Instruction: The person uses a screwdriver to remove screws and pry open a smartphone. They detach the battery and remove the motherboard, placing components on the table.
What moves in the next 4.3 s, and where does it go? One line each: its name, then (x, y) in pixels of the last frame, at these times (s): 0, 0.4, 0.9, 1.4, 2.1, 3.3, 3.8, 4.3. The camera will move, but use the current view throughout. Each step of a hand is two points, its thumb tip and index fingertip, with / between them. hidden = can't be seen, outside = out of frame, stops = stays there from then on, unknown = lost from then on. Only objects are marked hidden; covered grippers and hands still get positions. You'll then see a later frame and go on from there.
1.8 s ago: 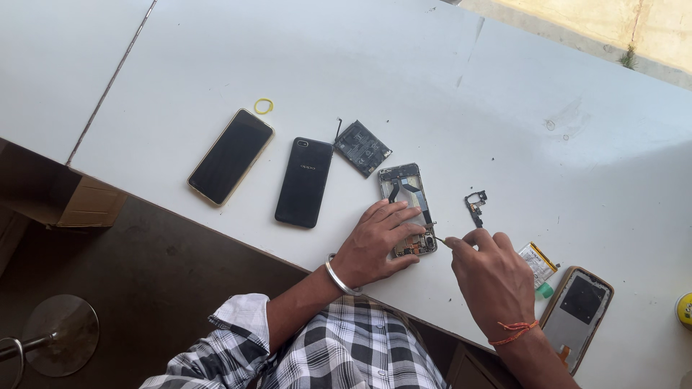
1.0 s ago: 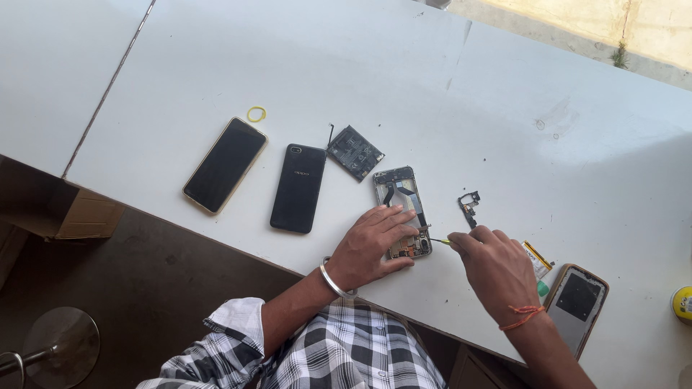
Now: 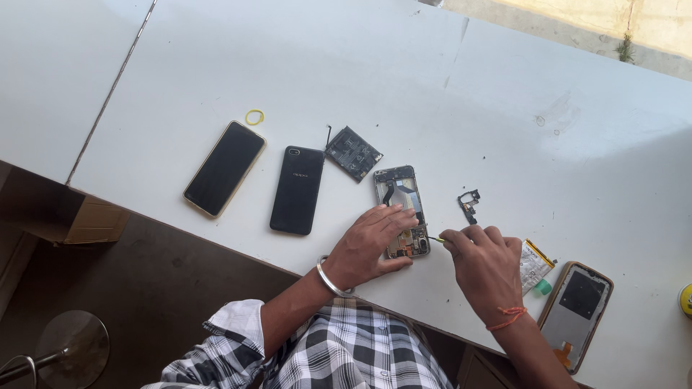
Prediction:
opened smartphone chassis: (401, 213) (403, 213) (402, 213) (403, 214) (400, 222) (411, 244) stops
yellow-green screwdriver: (451, 243) (456, 246) (454, 244) (456, 241) (478, 255) (474, 240) stops
left hand: (411, 266)/(416, 222) (412, 264)/(415, 228) (411, 263)/(414, 228) (424, 267)/(419, 223) (404, 250)/(397, 196) (406, 214)/(407, 188) unknown
right hand: (449, 248)/(446, 240) (450, 247)/(444, 241) (448, 244)/(443, 237) (453, 242)/(452, 234) (479, 261)/(479, 250) (470, 247)/(474, 236) (466, 237)/(469, 227) (470, 239)/(479, 236)

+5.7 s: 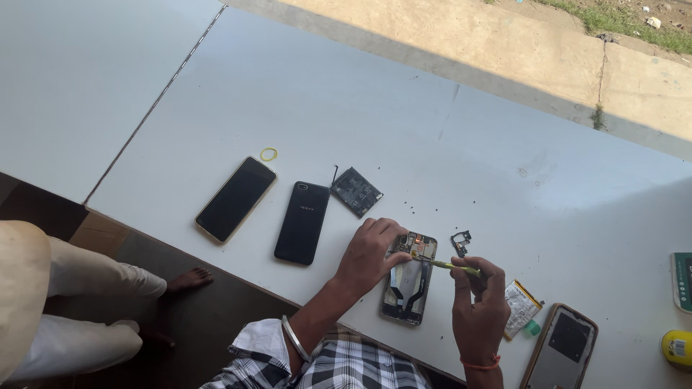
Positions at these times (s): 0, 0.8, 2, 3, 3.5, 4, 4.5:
yellow-green screwdriver: (454, 267) (469, 267) (464, 277) (448, 288) (441, 296) (449, 277) (441, 278)
left hand: (411, 262)/(405, 233) (412, 264)/(407, 231) (411, 333)/(414, 299) (406, 332)/(412, 304) stops
right hand: (458, 270)/(469, 261) (480, 270)/(492, 264) (460, 278)/(468, 266) (441, 286)/(449, 287) (435, 296)/(445, 282) (447, 284)/(444, 268) (438, 288)/(442, 271)

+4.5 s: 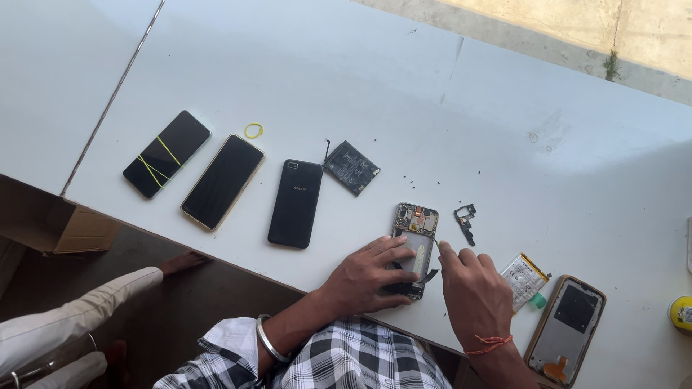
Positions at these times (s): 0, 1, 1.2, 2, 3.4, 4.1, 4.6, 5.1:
yellow-green screwdriver: (443, 252) (453, 266) (453, 266) (478, 252) (458, 267) stops
right hand: (440, 262)/(445, 244) (445, 263)/(449, 248) (446, 264)/(451, 249) (492, 257)/(484, 260) (443, 244)/(435, 230) (444, 240)/(444, 229) (448, 245)/(439, 233) (447, 247)/(440, 230)

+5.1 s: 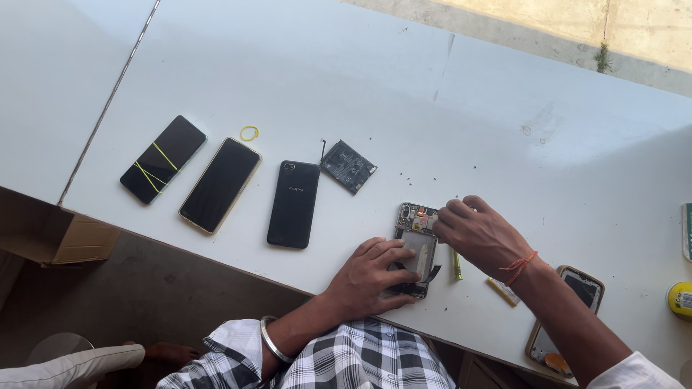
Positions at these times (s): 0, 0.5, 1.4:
left hand: (413, 305)/(414, 281) (411, 305)/(413, 282) (401, 252)/(392, 218)
right hand: (446, 242)/(439, 227) (444, 243)/(442, 231) (428, 263)/(447, 239)

